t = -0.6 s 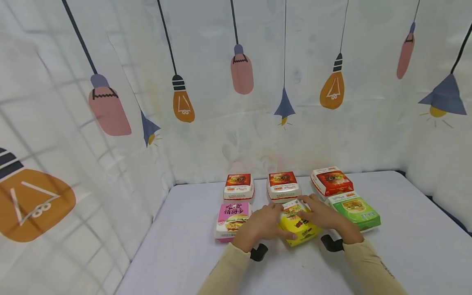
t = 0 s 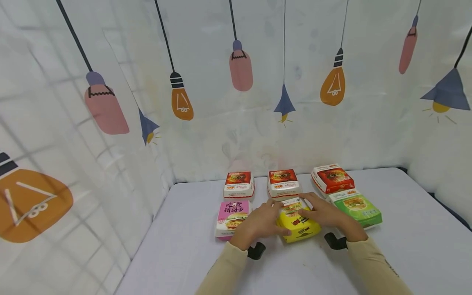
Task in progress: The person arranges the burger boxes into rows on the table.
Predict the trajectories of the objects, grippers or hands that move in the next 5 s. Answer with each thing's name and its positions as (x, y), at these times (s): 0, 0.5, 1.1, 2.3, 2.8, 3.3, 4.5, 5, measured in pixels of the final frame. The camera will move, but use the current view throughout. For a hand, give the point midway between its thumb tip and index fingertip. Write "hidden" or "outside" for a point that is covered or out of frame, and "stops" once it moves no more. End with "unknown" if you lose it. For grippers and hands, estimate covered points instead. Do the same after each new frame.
left hand: (282, 222) (279, 220) (272, 218) (275, 218) (278, 220) (277, 221) (276, 220) (274, 218)
right hand: (291, 206) (293, 207) (296, 212) (299, 213) (297, 211) stops

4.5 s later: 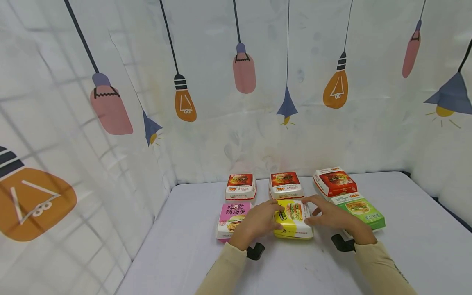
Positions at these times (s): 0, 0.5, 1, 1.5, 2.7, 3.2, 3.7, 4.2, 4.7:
left hand: (278, 222) (276, 220) (274, 219) (272, 218) (282, 221) (282, 221) (282, 221) (281, 221) (285, 213)
right hand: (297, 215) (298, 215) (299, 214) (300, 214) (297, 216) (297, 216) (297, 217) (297, 216) (324, 193)

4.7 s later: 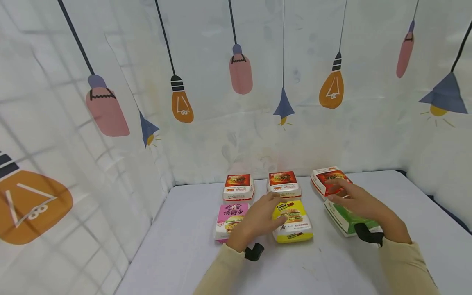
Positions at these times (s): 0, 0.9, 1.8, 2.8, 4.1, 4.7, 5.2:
left hand: (282, 212) (339, 217) (346, 223) (343, 224) stops
right hand: (321, 193) (352, 197) (353, 199) (353, 202) (356, 204) (361, 207) (362, 208)

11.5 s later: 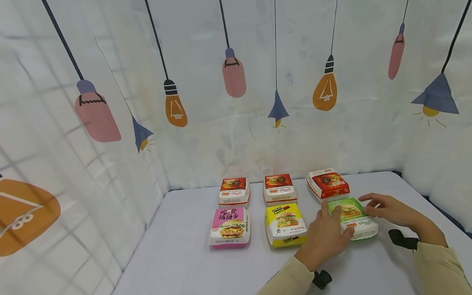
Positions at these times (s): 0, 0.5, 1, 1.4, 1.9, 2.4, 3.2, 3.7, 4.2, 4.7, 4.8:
left hand: (344, 220) (331, 201) (317, 182) (317, 181) (319, 191) (320, 190) (322, 194) (319, 194) stops
right hand: (357, 207) (357, 195) (341, 182) (338, 182) (336, 184) (334, 184) (333, 186) stops

